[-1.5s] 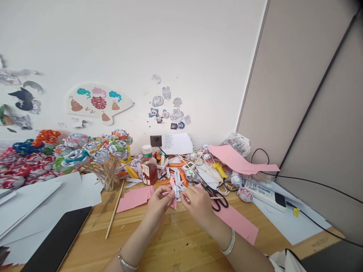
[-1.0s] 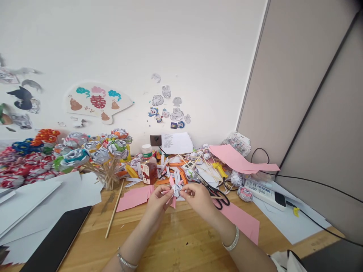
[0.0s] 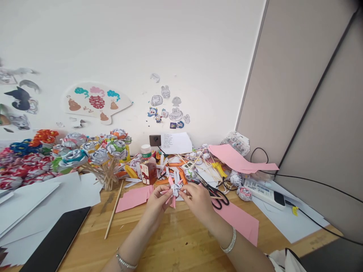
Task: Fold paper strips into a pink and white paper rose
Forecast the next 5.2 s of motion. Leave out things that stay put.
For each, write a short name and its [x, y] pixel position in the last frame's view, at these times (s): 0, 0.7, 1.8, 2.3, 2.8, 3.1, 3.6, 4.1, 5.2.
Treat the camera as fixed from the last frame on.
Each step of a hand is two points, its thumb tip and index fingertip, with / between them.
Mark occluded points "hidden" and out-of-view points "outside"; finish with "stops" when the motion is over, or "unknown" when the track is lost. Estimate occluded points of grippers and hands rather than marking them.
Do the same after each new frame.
pink and white paper rose: [175, 192] [175, 192] [169, 188] [169, 190] [161, 191] [164, 192] [172, 198] [173, 194] [179, 216]
left hand: [174, 190]/[168, 192] [174, 190]/[169, 193] [166, 186]/[167, 180] [165, 184]/[164, 182] [160, 184]/[158, 186] [162, 185]/[160, 185] [173, 192]/[173, 185] [172, 192]/[172, 193] [179, 202]/[170, 206]
right hand: [181, 191]/[180, 194] [181, 190]/[179, 194] [179, 191]/[179, 185] [183, 188]/[181, 189] [179, 198]/[178, 190] [173, 211]/[174, 193] [177, 194]/[174, 186] [178, 191]/[172, 189] [174, 205]/[178, 203]

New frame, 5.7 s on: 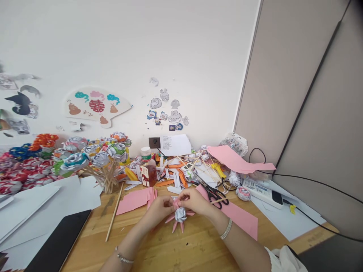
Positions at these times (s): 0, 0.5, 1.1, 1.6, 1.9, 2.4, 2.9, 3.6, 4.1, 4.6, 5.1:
pink and white paper rose: [180, 214] [179, 214] [174, 213] [174, 212] [173, 212] [173, 211] [173, 212] [177, 200] [178, 201] [177, 198] [178, 211]
left hand: [180, 206]/[175, 210] [179, 203]/[176, 208] [177, 197]/[173, 202] [176, 196]/[173, 200] [175, 196]/[171, 201] [174, 195]/[170, 200] [174, 196]/[170, 201] [173, 190]/[171, 193] [178, 195]/[177, 192] [175, 195]/[177, 192] [178, 196]/[173, 202]
right hand: [175, 205]/[176, 203] [178, 204]/[178, 204] [174, 204]/[174, 207] [174, 200]/[175, 212] [172, 205]/[175, 215] [172, 203]/[170, 210] [171, 204]/[171, 213] [178, 192]/[180, 188] [178, 193]/[178, 191] [179, 192]/[180, 193] [174, 202]/[178, 198]

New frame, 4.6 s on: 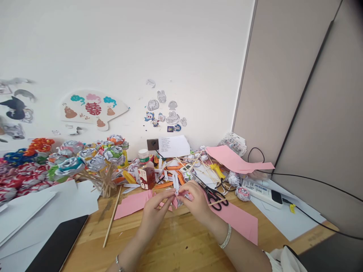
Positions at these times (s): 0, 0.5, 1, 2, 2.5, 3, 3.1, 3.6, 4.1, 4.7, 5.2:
pink and white paper rose: [176, 200] [177, 214] [177, 221] [177, 222] [175, 222] [173, 220] [173, 219] [172, 219] [171, 217] [175, 206] [176, 203]
left hand: [173, 198]/[175, 195] [176, 198]/[172, 204] [179, 205]/[172, 209] [179, 212]/[172, 212] [174, 204]/[170, 210] [174, 203]/[168, 208] [175, 204]/[169, 208] [174, 203]/[168, 208] [171, 200]/[166, 205] [173, 200]/[172, 199] [174, 198]/[177, 194]
right hand: [177, 194]/[179, 195] [172, 204]/[177, 200] [173, 213]/[178, 207] [172, 214]/[178, 209] [170, 213]/[175, 209] [172, 210]/[172, 217] [172, 212]/[170, 215] [173, 212]/[168, 218] [178, 208]/[168, 215] [174, 198]/[176, 196] [177, 195]/[176, 196]

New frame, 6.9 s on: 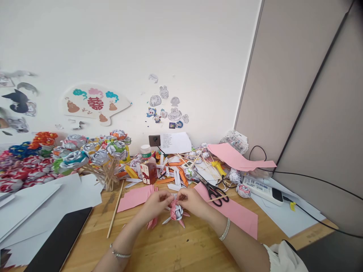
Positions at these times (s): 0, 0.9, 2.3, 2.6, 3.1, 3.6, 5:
pink and white paper rose: [176, 212] [173, 211] [173, 211] [175, 196] [178, 200] stops
left hand: [177, 198]/[174, 203] [176, 198]/[170, 203] [174, 197]/[169, 201] [170, 189]/[167, 193] [177, 195]/[176, 194] [176, 193]/[178, 189] [175, 193]/[176, 193]
right hand: [173, 203]/[176, 203] [178, 203]/[168, 208] [177, 204]/[167, 207] [182, 186]/[181, 186] [177, 192]/[177, 191] stops

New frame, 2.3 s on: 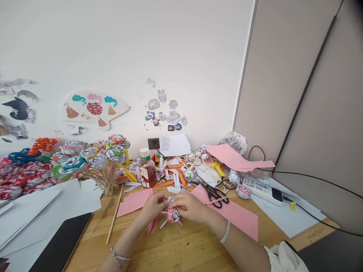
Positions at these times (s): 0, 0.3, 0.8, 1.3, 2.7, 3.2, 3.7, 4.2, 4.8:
pink and white paper rose: [173, 215] [174, 199] [177, 203] [177, 203] [176, 204] [176, 209] [176, 214] [177, 215] [174, 216]
left hand: [174, 199]/[169, 204] [170, 191]/[167, 196] [177, 198]/[175, 197] [176, 196]/[178, 192] [175, 196]/[175, 196] [176, 197]/[173, 200] [178, 204]/[172, 207] [176, 205]/[173, 210] [176, 203]/[173, 205]
right hand: [177, 207]/[167, 210] [182, 188]/[181, 188] [177, 194]/[177, 194] [175, 194]/[177, 195] [176, 196]/[175, 194] [173, 199]/[177, 197] [173, 206]/[179, 203] [177, 207]/[177, 206] [175, 209]/[173, 213]

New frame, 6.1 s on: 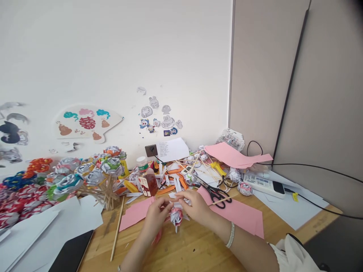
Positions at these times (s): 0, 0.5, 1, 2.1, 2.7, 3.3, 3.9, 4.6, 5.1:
pink and white paper rose: [176, 215] [178, 210] [176, 209] [177, 213] [179, 218] [182, 222] [182, 220] [182, 223] [180, 225]
left hand: [175, 203]/[175, 204] [176, 201]/[175, 199] [175, 203]/[174, 203] [177, 204]/[175, 204] [180, 205]/[175, 211] [182, 208]/[179, 215] [181, 210]/[179, 214] [180, 211]/[180, 210] [181, 209]/[177, 216]
right hand: [179, 202]/[173, 197] [181, 202]/[178, 199] [179, 202]/[175, 202] [178, 205]/[177, 202] [177, 210]/[179, 205] [176, 213]/[179, 209] [178, 209]/[179, 209] [180, 214]/[180, 214] [178, 216]/[177, 218]

